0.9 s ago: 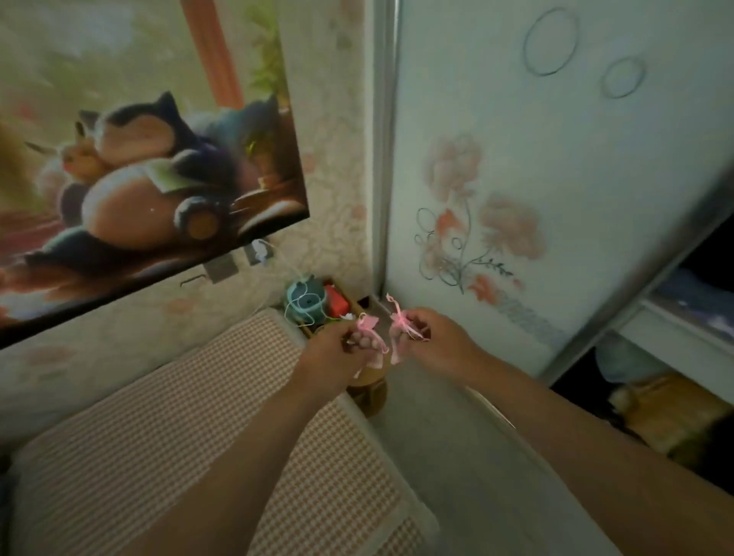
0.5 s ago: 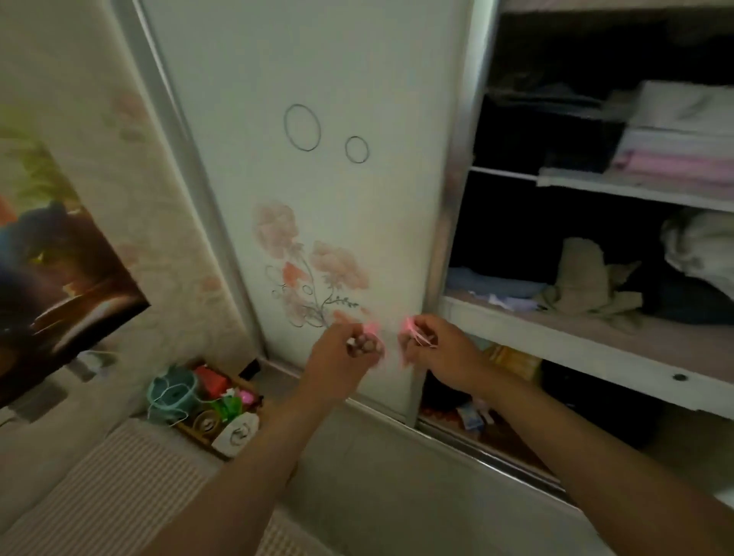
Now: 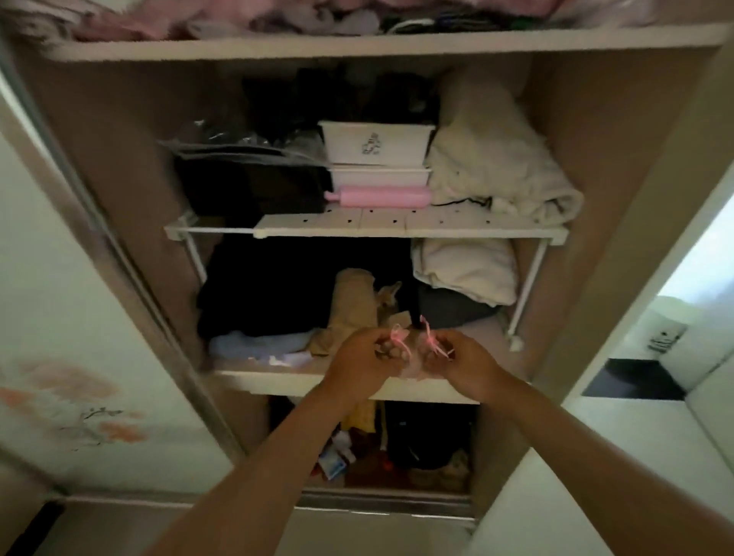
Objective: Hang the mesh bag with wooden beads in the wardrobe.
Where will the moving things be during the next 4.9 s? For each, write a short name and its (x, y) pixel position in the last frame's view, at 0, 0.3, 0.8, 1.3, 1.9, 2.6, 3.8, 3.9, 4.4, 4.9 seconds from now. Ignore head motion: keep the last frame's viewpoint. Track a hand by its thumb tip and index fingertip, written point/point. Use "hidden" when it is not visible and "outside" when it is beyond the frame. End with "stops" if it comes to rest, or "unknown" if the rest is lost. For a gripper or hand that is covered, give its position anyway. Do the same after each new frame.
pink mesh bag of wooden beads: (395, 347) (478, 331) (477, 338) (491, 352) (493, 346) (496, 318) outside outside outside outside
pink mesh bag of wooden beads: (435, 349) (516, 339) (507, 348) (508, 346) (514, 351) hidden hidden hidden hidden hidden
left hand: (401, 366)/(406, 350) (475, 343)/(476, 347) (482, 352)/(483, 352) (500, 352)/(505, 358) (499, 344)/(505, 351) (500, 316)/(504, 317) outside outside outside outside
right hand: (419, 366)/(418, 355) (511, 339)/(514, 332) (506, 358)/(511, 350) (506, 389)/(512, 356) (501, 402)/(504, 376) (502, 333)/(497, 324) outside outside (619, 65)/(639, 13) (609, 58)/outside

